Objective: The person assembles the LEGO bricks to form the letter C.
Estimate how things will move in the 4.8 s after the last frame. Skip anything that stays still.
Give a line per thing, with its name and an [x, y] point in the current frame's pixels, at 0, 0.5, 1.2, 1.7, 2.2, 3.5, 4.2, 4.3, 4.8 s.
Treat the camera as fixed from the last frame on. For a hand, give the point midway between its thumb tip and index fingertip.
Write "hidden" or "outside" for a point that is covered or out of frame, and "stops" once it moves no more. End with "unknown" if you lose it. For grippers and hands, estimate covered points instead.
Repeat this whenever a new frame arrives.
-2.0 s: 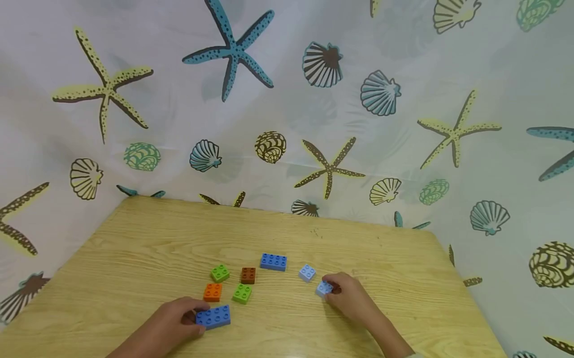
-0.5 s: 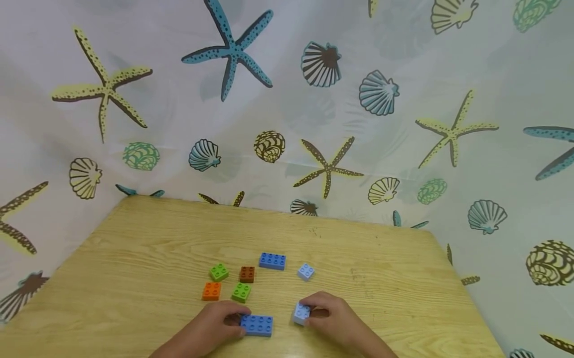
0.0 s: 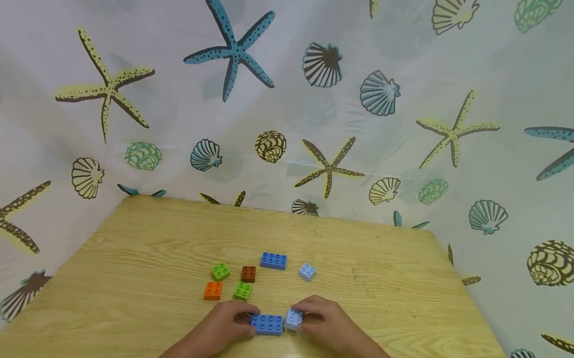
orange brick: [213, 290] [213, 290] [213, 290] [213, 290] [213, 290] [214, 290] [216, 294] [219, 296] [236, 308]
left hand: [248, 309] [249, 309] [250, 309] [251, 308] [250, 309] [211, 275] [215, 279] [217, 281] [232, 294]

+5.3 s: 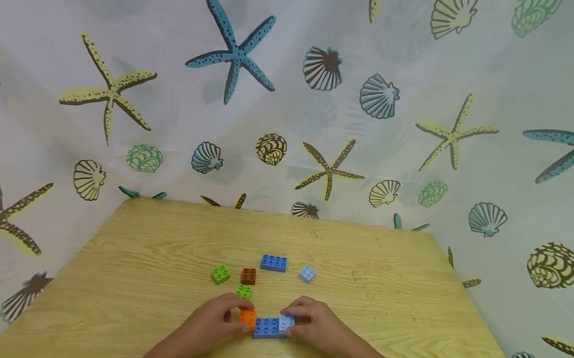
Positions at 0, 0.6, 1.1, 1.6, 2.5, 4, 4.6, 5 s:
orange brick: [248, 318] [255, 322] [255, 322] [255, 322] [254, 328] stops
green brick: [221, 273] [221, 273] [221, 273] [221, 273] [221, 273] [221, 273] [222, 277] [232, 287]
left hand: [243, 304] [250, 308] [250, 309] [249, 308] [237, 285] [216, 264] [217, 264] [225, 275]

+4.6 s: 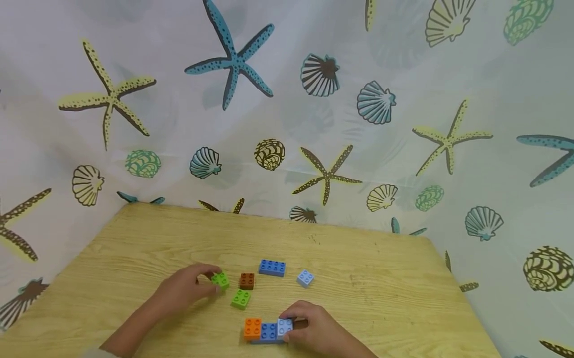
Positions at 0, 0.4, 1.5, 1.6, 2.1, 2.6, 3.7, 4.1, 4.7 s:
green brick: [221, 281] [230, 292] [250, 320] [251, 321] [253, 322] [254, 322] stops
left hand: [215, 269] [223, 280] [242, 306] [243, 307] [245, 306] [247, 305] [240, 291] [232, 281] [236, 287]

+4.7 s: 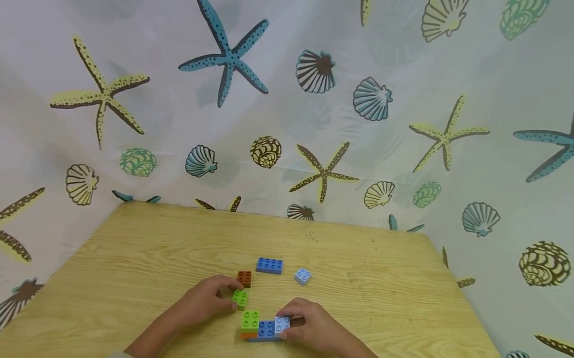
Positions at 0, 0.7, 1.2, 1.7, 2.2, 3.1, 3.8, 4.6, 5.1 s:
green brick: [239, 298] [242, 293] [247, 299] [250, 311] [251, 315] [251, 314] [250, 320] stops
left hand: [233, 285] [235, 280] [239, 285] [242, 296] [243, 300] [243, 300] [235, 274] [234, 262] [236, 266]

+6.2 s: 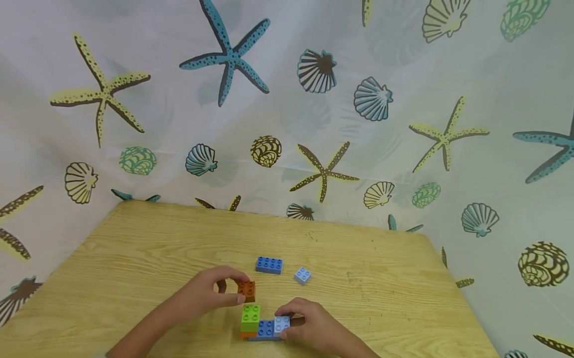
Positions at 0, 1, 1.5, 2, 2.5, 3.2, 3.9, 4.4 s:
brown brick: [247, 290] [251, 309] stops
left hand: [238, 277] [244, 294] stops
right hand: [264, 310] [263, 310] [262, 308] [245, 293] [242, 296] [242, 295] [257, 270] [260, 256]

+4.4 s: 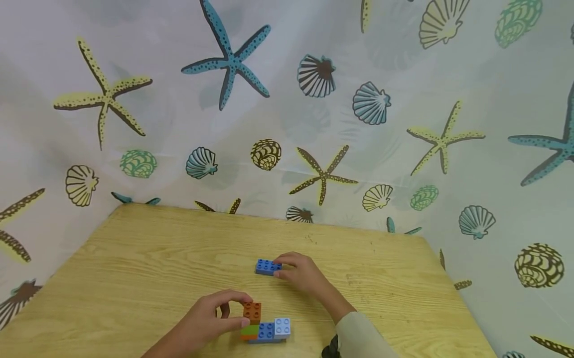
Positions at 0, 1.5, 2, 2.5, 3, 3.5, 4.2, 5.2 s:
long blue brick: [268, 267] [268, 271] [274, 282] [273, 302] [269, 306] stops
right hand: [260, 258] [257, 262] [263, 273] [264, 291] [260, 298] stops

